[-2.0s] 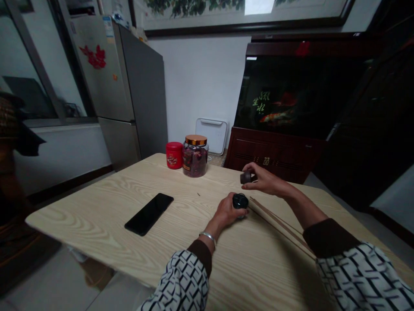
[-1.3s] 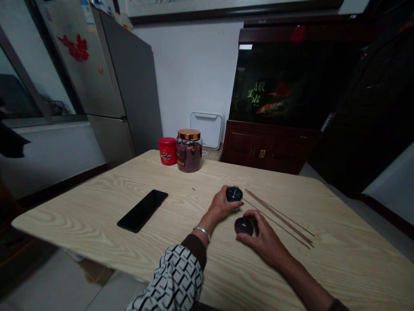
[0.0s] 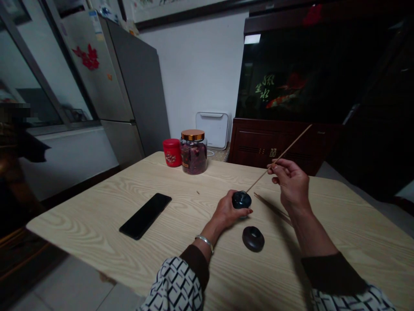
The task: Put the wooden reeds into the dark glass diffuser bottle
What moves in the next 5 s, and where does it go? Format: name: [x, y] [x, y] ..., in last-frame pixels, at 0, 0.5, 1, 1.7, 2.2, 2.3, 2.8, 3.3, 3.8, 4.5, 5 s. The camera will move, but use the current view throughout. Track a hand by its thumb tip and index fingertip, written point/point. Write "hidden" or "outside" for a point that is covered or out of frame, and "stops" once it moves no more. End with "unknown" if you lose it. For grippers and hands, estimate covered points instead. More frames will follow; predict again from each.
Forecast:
thin wooden reed: [278, 159] [257, 167] [250, 169] [250, 169] [250, 169] [250, 169] [250, 169] hidden hidden hidden hidden
thin wooden reed: hidden hidden hidden hidden [295, 165] [299, 158] [259, 168] hidden hidden hidden hidden
thin wooden reed: hidden hidden hidden hidden hidden hidden hidden hidden hidden [287, 158] [252, 167]
right hand: [272, 165]/[274, 161] [253, 176]/[254, 174] [284, 205]/[283, 206] [280, 213]/[281, 213] [293, 166]/[295, 167] [295, 161]/[298, 163] [253, 176]/[256, 178] [280, 210]/[279, 209] [279, 211]/[281, 213] [281, 161]/[285, 162] [258, 182]/[260, 185]

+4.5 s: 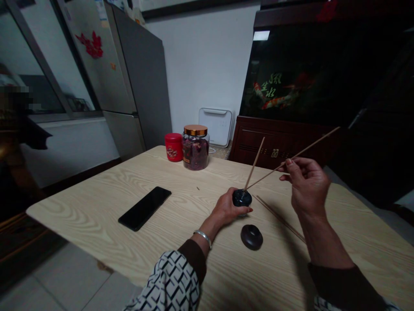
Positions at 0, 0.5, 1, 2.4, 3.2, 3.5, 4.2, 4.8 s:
thin wooden reed: [292, 158] [255, 165] hidden hidden hidden hidden hidden hidden
thin wooden reed: hidden hidden hidden hidden hidden [290, 212] [281, 162] hidden
right hand: [286, 160]/[290, 162] [260, 181]/[261, 184] [278, 215]/[276, 213] [250, 177]/[252, 180] [276, 216]/[274, 216] [282, 203]/[282, 205] [279, 163]/[283, 163] [268, 206]/[271, 206]

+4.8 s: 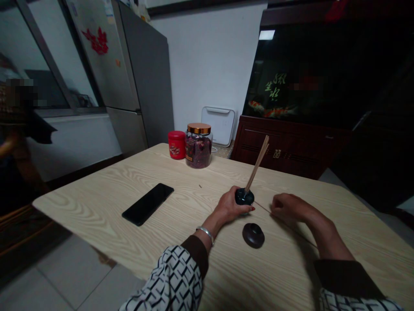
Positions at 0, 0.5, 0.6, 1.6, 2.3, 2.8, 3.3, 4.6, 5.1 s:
dark glass diffuser bottle: [244, 199] [244, 199] [244, 199] [243, 198] [248, 185] [253, 183] [253, 183] [247, 195] [246, 198]
thin wooden reed: [285, 225] [289, 205] [291, 200] [261, 167] hidden hidden hidden hidden hidden
left hand: [255, 209]/[244, 192] [255, 210]/[244, 193] [255, 210]/[244, 192] [255, 209]/[244, 192] [246, 208]/[235, 181] [243, 186]/[239, 167] [243, 151]/[237, 102] [254, 207]/[247, 186] [255, 211]/[248, 192]

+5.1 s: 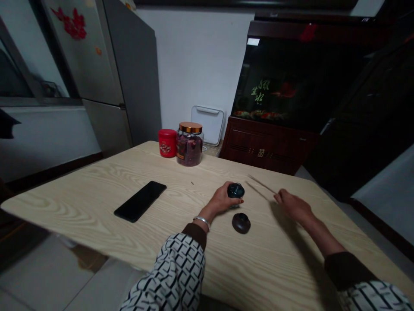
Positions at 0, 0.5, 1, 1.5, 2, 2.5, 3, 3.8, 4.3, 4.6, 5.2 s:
dark glass diffuser bottle: [235, 192] [234, 192] [234, 192] [234, 193] [235, 193] [234, 192] [236, 192] [234, 191] [234, 193] [237, 203] [249, 212]
round dark brown cap: [241, 223] [240, 221] [246, 173] [240, 181] [238, 180] [239, 182] [239, 180] [239, 181] [239, 183] [242, 189] [253, 195]
left hand: [243, 202]/[237, 186] [243, 202]/[237, 186] [243, 203]/[237, 186] [242, 202]/[238, 187] [241, 202]/[238, 187] [242, 202]/[238, 187] [242, 202]/[238, 186] [241, 202]/[237, 187] [241, 203]/[237, 188] [236, 211]/[233, 187] [240, 118]/[227, 152]
right hand: [276, 193]/[280, 198] [246, 231]/[238, 211] [246, 173]/[251, 167] [238, 184]/[238, 173] [231, 183]/[238, 177] [239, 168]/[243, 160] [237, 182]/[240, 169] [236, 187]/[234, 173] [235, 187]/[235, 179] [236, 193]/[238, 183] [325, 125]/[306, 162]

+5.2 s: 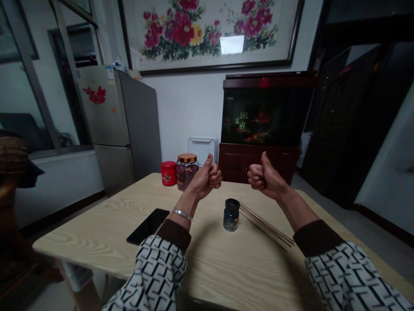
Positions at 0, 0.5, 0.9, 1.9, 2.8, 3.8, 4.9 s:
round dark brown cap: [232, 205] [232, 205] [232, 205] [230, 202] [232, 200] [247, 238] [247, 238]
left hand: [213, 156]/[210, 176] [205, 167]/[210, 191] [206, 174]/[211, 193] [238, 221]/[232, 210] stops
right hand: [263, 153]/[261, 176] [268, 163]/[263, 188] [258, 176]/[254, 196] [227, 208]/[230, 197] [232, 208]/[228, 200] [253, 227]/[254, 224] [240, 185]/[239, 181]

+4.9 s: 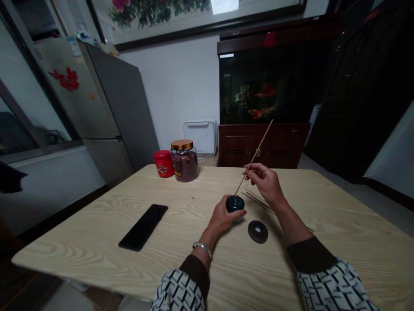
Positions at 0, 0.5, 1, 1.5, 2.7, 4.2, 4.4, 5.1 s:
thin wooden reed: [254, 157] [244, 170] stops
thin wooden reed: hidden hidden hidden hidden hidden [278, 206] [291, 170] [246, 169]
right hand: [247, 172]/[245, 167] [239, 189]/[238, 186] [264, 192]/[262, 193] [266, 204]/[265, 205] [247, 178]/[246, 180] [270, 196]/[271, 198] [290, 171]/[296, 168] [247, 187]/[249, 188]

